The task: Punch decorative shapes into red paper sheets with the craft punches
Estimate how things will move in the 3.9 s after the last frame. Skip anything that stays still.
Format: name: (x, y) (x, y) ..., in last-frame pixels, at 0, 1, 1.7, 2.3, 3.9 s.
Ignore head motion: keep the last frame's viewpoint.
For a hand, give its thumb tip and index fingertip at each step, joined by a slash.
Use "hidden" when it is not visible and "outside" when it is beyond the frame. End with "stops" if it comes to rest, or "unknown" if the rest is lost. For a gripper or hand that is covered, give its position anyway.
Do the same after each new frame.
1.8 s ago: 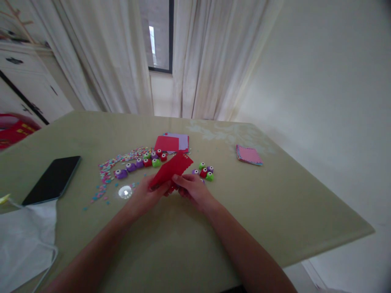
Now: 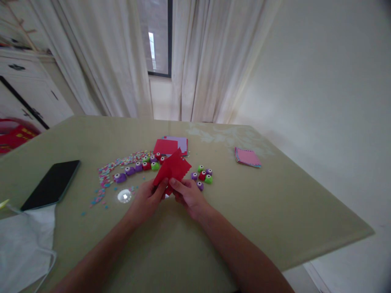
red paper sheet with punched edges: (173, 168) (146, 159) (157, 176) (159, 181) (159, 181)
left hand: (169, 180)/(165, 194) (143, 168)/(148, 176) (153, 179)/(153, 172) (176, 193)/(177, 192) (202, 197)/(201, 182)
right hand: (169, 179)/(173, 191) (173, 189)/(171, 182) (183, 175)/(186, 164) (174, 184)/(170, 169) (149, 238)/(146, 218)

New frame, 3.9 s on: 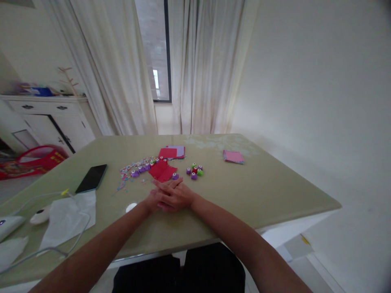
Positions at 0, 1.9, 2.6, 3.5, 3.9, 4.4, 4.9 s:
red paper sheet with punched edges: (162, 170) (162, 170) (162, 170) (146, 157) (149, 156) (152, 158) (155, 162)
purple craft punch: (175, 176) hidden (173, 178) (180, 171) (182, 169) stops
red craft punch: (165, 160) (165, 160) (165, 160) (163, 168) (162, 172) (169, 178) (169, 170)
left hand: (193, 183)/(193, 174) (201, 172)/(201, 165) (144, 163)/(142, 161) (143, 160)/(142, 162) (150, 164)/(147, 165) (154, 167)/(149, 179) (158, 168)/(155, 171)
right hand: (155, 205)/(154, 194) (190, 169)/(190, 156) (173, 179)/(170, 171) (167, 169)/(166, 163) (166, 182)/(160, 175) (164, 184)/(163, 180) (166, 172)/(168, 171)

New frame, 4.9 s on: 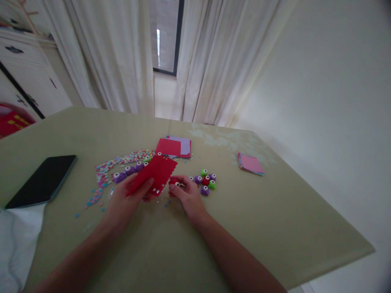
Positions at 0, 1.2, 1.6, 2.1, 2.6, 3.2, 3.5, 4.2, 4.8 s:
red paper sheet with punched edges: (154, 175) (158, 178) (161, 184) (160, 177) (166, 183) (167, 180) (167, 181) (162, 179) (162, 179)
left hand: (156, 178)/(151, 179) (159, 184)/(156, 180) (160, 191)/(160, 184) (160, 186)/(159, 181) (165, 190)/(163, 189) (163, 186)/(163, 190) (163, 186)/(162, 192) (160, 183)/(163, 182) (162, 187)/(164, 185)
right hand: (168, 185)/(170, 179) (161, 198)/(165, 187) (162, 194)/(168, 191) (166, 188)/(168, 185) (170, 186)/(169, 187) (168, 186)/(172, 194) (168, 186)/(172, 195) (168, 186)/(170, 187) (165, 188)/(169, 191)

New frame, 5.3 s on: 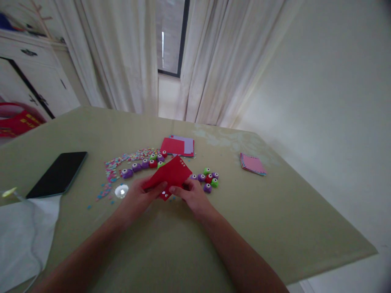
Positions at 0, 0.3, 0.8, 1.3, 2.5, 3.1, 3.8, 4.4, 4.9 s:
red paper sheet with punched edges: (170, 175) (170, 175) (168, 174) (158, 167) (141, 161) (160, 173) (160, 176) (165, 179) (164, 177)
red craft punch: hidden hidden hidden (172, 190) (188, 177) stops
green craft punch: (161, 164) (161, 164) (161, 164) hidden (167, 190) (173, 178) (172, 181) stops
left hand: (168, 184)/(168, 182) (169, 183)/(168, 183) (167, 183)/(166, 183) (160, 176)/(155, 184) (151, 169)/(148, 168) (161, 176)/(161, 177) (161, 180)/(162, 178) (165, 183)/(166, 185) (165, 182)/(167, 183)
right hand: (168, 189)/(169, 185) (167, 190)/(168, 185) (167, 189)/(167, 186) (160, 197)/(167, 189) (164, 194)/(163, 185) (169, 180)/(171, 174) (162, 187)/(166, 180) (169, 184)/(168, 183) (170, 181)/(170, 187)

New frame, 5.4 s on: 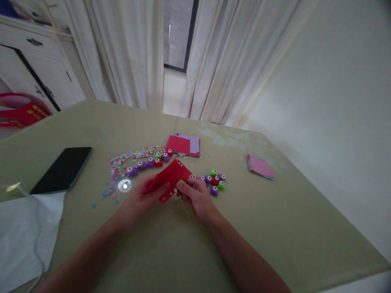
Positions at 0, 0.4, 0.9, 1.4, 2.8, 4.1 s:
red paper sheet with punched edges: (170, 178) (162, 172) (141, 160) (144, 160) (169, 182) (174, 185)
red craft punch: (158, 163) (160, 169) (161, 178) (163, 186) (194, 189) (195, 187)
left hand: (172, 184)/(173, 185) (164, 174)/(164, 177) (144, 163)/(144, 166) (154, 165)/(152, 163) (169, 183)/(169, 178) (171, 185)/(175, 172)
right hand: (176, 184)/(178, 192) (177, 182)/(177, 180) (181, 178)/(179, 169) (163, 188)/(161, 183) (181, 193)/(189, 183) (182, 191)/(191, 181)

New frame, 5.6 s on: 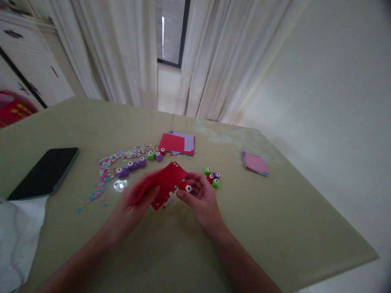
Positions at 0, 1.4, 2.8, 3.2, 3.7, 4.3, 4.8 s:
red paper sheet with punched edges: (162, 184) (164, 188) (163, 187) (161, 186) (164, 188) (165, 191) (166, 193)
red craft punch: (186, 187) (185, 187) (182, 188) (180, 191) (183, 187) (184, 193) (182, 194)
left hand: (160, 184)/(163, 172) (162, 189)/(166, 174) (165, 186)/(165, 177) (164, 185)/(163, 177) (166, 188)/(167, 182) (165, 186)/(169, 185) (168, 186)/(171, 187)
right hand: (175, 192)/(186, 176) (176, 195)/(186, 175) (171, 196)/(182, 176) (170, 199)/(181, 176) (175, 197)/(183, 175) (177, 191)/(175, 189) (175, 193)/(174, 191)

